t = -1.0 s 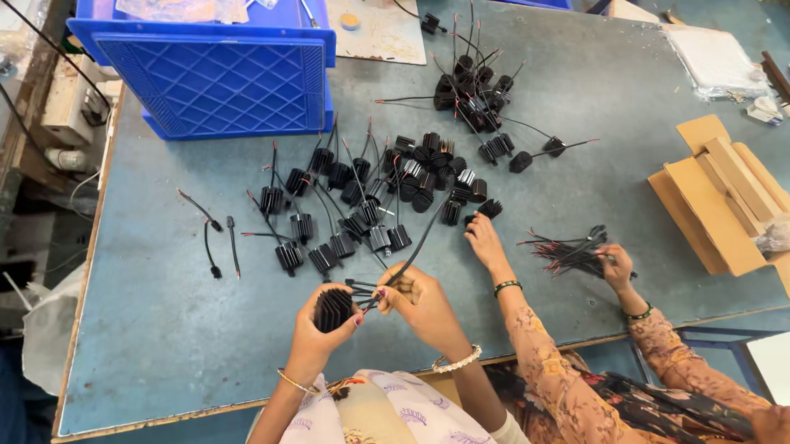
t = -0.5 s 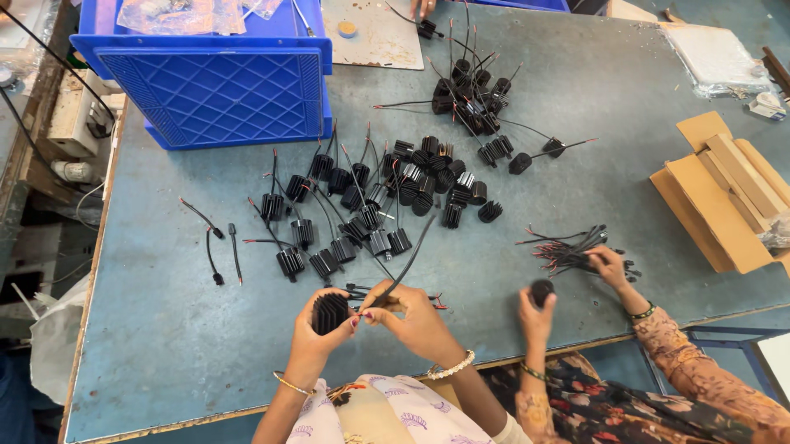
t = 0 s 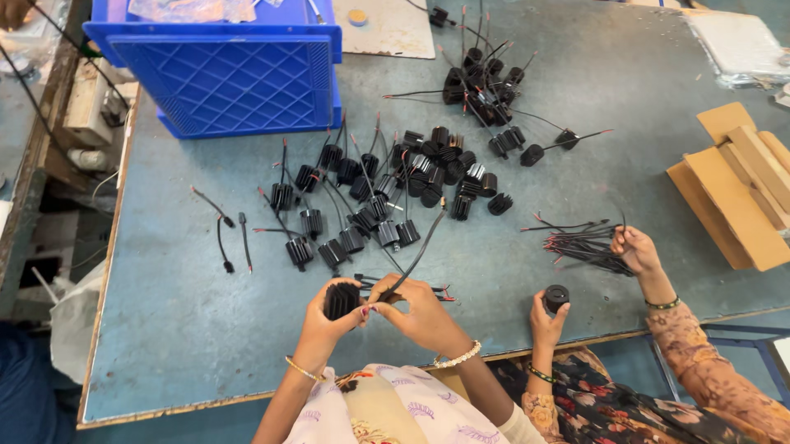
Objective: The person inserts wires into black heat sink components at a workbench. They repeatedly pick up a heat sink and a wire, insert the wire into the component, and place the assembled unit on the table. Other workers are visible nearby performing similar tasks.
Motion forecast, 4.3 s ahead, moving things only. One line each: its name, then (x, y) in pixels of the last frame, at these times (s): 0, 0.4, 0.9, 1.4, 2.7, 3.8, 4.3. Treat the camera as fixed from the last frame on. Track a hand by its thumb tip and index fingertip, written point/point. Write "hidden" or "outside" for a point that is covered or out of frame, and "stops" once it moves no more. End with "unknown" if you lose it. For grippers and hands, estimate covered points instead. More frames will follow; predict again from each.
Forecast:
black wire with connector: (417, 257) (471, 250) (403, 246) (388, 246) (372, 263) (413, 268) (412, 250)
left hand: (363, 309)/(357, 289) (357, 306)/(351, 291) (325, 292)/(363, 300) (329, 291)/(360, 295) (322, 276)/(351, 281) (330, 282)/(367, 292) (325, 282)/(359, 287)
right hand: (374, 308)/(373, 301) (390, 307)/(389, 299) (359, 319)/(358, 272) (356, 322)/(353, 265) (362, 306)/(367, 277) (367, 308)/(375, 280) (356, 310)/(365, 284)

